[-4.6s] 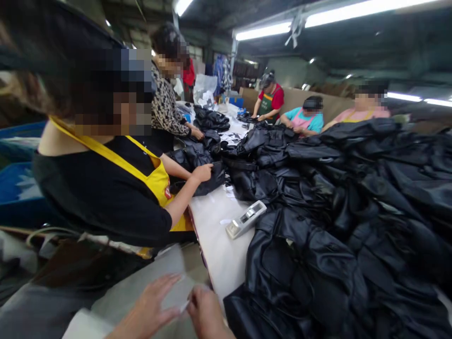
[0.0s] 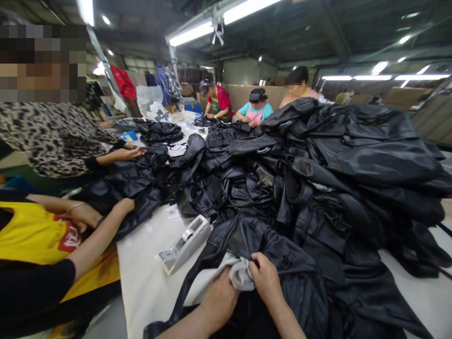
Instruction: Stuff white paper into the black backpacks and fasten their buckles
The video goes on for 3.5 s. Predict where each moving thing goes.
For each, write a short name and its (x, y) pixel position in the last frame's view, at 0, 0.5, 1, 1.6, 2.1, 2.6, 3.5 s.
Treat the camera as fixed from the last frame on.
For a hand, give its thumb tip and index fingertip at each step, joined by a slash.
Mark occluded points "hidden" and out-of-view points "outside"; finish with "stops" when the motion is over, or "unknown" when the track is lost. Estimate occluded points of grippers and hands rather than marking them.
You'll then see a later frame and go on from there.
white stuffing paper: (227, 275) (226, 269) (226, 264) (224, 262) hidden hidden (240, 279)
black backpack with buckled pockets: (268, 282) (269, 277) (269, 270) (266, 273) (265, 275) (273, 274) (257, 326)
right hand: (253, 263)/(250, 263) (249, 274)/(247, 280) (252, 264)/(253, 272) (250, 268)/(250, 275) (246, 283)/(244, 281) (255, 267)/(254, 271) (270, 258)/(266, 255)

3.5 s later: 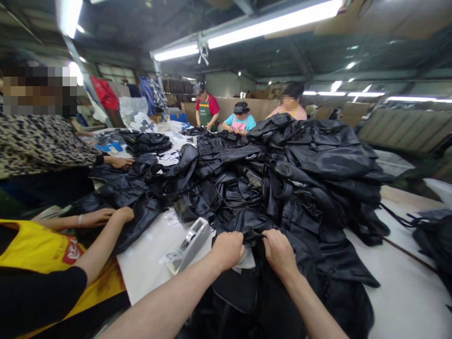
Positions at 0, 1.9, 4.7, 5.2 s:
black backpack with buckled pockets: (261, 287) (277, 289) (271, 277) (267, 276)
left hand: (241, 245)/(240, 243) (235, 278)/(235, 274) (235, 277)/(241, 264) (220, 274)/(229, 258)

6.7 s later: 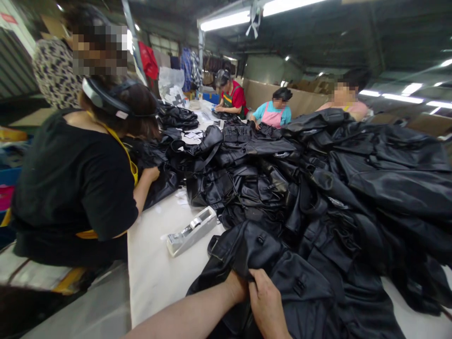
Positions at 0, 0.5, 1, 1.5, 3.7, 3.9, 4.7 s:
black backpack with buckled pockets: (267, 294) (266, 300) (267, 303) (269, 304) (268, 291) (264, 298) outside
left hand: (256, 286)/(261, 283) (235, 292)/(239, 282) (237, 269)/(242, 265) (236, 248)/(249, 249) (245, 262)/(249, 260) (241, 264)/(247, 260) outside
right hand: (258, 282)/(248, 274) (256, 287)/(251, 278) (257, 290)/(248, 280) (259, 291)/(250, 289) (234, 269)/(230, 259) (235, 283)/(228, 266) (204, 327)/outside

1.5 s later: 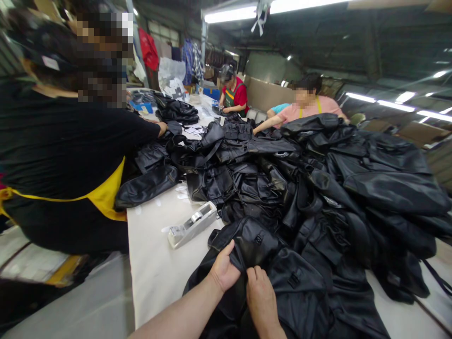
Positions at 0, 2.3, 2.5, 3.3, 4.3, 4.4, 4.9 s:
black backpack with buckled pockets: (265, 292) (264, 280) (260, 287) (251, 327) (254, 309) (254, 306) (254, 303)
left hand: (235, 241)/(248, 242) (244, 254)/(248, 253) (240, 256)/(245, 253) outside/(180, 338) (231, 246)/(237, 245) (234, 247)/(239, 248) (232, 252)/(237, 249)
right hand: (255, 281)/(247, 279) (231, 261)/(228, 252) (233, 273)/(226, 259) (205, 312)/(202, 324) (234, 273)/(230, 275) (236, 269)/(231, 272) (243, 266)/(236, 265)

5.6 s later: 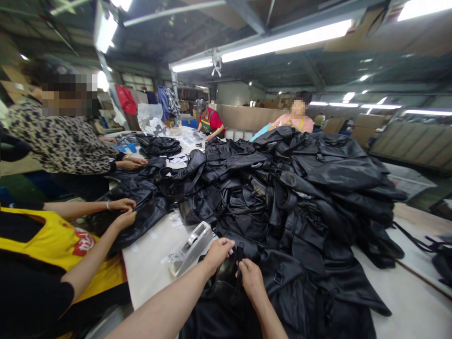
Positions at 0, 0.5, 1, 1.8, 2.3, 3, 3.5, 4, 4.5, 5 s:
left hand: (235, 243)/(235, 248) (238, 256)/(238, 252) (241, 254)/(243, 256) (242, 257)/(238, 262) (239, 262)/(237, 264) (239, 263)/(238, 264) (237, 260)/(235, 262) (241, 260)/(236, 265) (239, 264)/(239, 266) (239, 263)/(237, 267)
right hand: (239, 262)/(236, 268) (240, 262)/(237, 269) (242, 259)/(240, 255) (246, 282)/(240, 275) (245, 287)/(237, 279) (248, 274)/(243, 270) (245, 251)/(244, 252) (246, 287)/(239, 286) (248, 290)/(240, 287) (243, 247)/(245, 250)

